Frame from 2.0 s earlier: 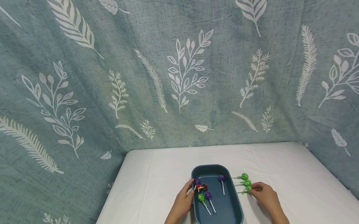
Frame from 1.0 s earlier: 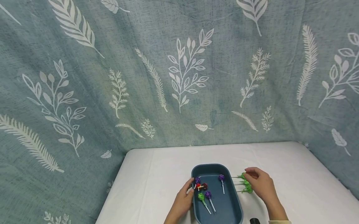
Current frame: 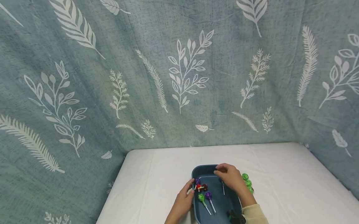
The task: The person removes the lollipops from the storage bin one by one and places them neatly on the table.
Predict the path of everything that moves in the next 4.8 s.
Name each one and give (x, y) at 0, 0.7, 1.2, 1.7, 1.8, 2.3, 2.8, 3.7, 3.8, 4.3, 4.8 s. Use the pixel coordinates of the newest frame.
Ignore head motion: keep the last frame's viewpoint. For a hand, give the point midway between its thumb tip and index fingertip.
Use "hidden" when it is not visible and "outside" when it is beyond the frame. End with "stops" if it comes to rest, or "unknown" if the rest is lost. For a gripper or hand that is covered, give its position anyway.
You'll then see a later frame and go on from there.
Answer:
dark red lollipop with yellow stick: (204, 187) (204, 187) (204, 187) (204, 187) (204, 187) (204, 185) (210, 179) (215, 174) (217, 174) (229, 173) (242, 177)
right hand: (218, 168) (211, 175) (207, 180) (205, 184) (206, 184) (207, 182) (211, 176) (218, 170) (219, 170) (229, 169) (243, 173)

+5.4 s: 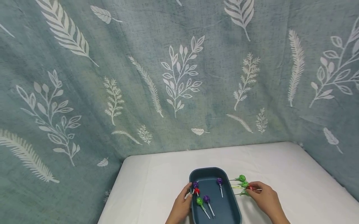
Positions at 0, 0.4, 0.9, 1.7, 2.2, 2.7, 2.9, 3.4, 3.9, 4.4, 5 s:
dark red lollipop with yellow stick: (249, 188) (250, 191) (250, 195) (251, 198) stops
right hand: (249, 185) (250, 187) (251, 192) (251, 196) (251, 196) (253, 189) (251, 185) (239, 176) (230, 169) (221, 168) (211, 169)

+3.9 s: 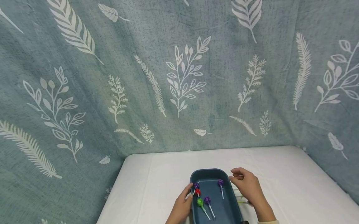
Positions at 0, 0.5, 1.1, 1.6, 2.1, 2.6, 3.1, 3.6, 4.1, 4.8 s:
right hand: (232, 171) (224, 170) (213, 171) (208, 173) (203, 177) (201, 179) (200, 182) (200, 184) (199, 187) (203, 180)

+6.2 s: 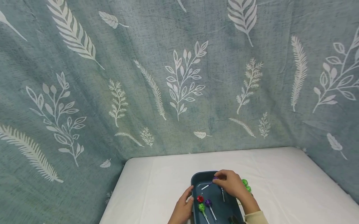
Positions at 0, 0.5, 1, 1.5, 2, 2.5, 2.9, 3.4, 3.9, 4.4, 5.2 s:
purple lollipop: (215, 179) (221, 181) (226, 184) (234, 186) (243, 189) (254, 195) (257, 203) (257, 211) stops
right hand: (216, 176) (222, 178) (227, 180) (234, 181) (243, 183) (254, 191) (257, 200) (257, 208) (256, 208) (257, 205) (245, 186)

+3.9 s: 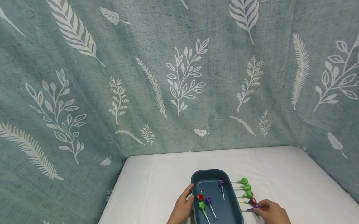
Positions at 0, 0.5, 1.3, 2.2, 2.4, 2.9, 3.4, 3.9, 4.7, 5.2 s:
purple lollipop: (221, 184) (221, 184) (221, 184) (221, 184) hidden hidden hidden (216, 184) (213, 185) (211, 186)
right hand: (256, 206) (257, 203) (245, 184) (221, 172) (218, 172) (215, 173) (215, 175) (215, 176) (218, 181) (213, 184)

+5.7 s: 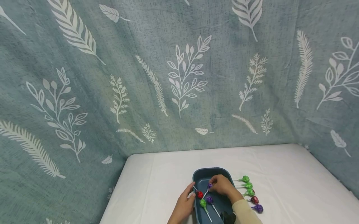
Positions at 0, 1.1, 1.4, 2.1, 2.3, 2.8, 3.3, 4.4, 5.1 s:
purple lollipop: (210, 185) (221, 171) (228, 169) (251, 170) (256, 173) (265, 178) (267, 181) (265, 183) hidden
right hand: (213, 184) (223, 169) (230, 167) (252, 168) (257, 170) (266, 176) (269, 180) (270, 173) (246, 161)

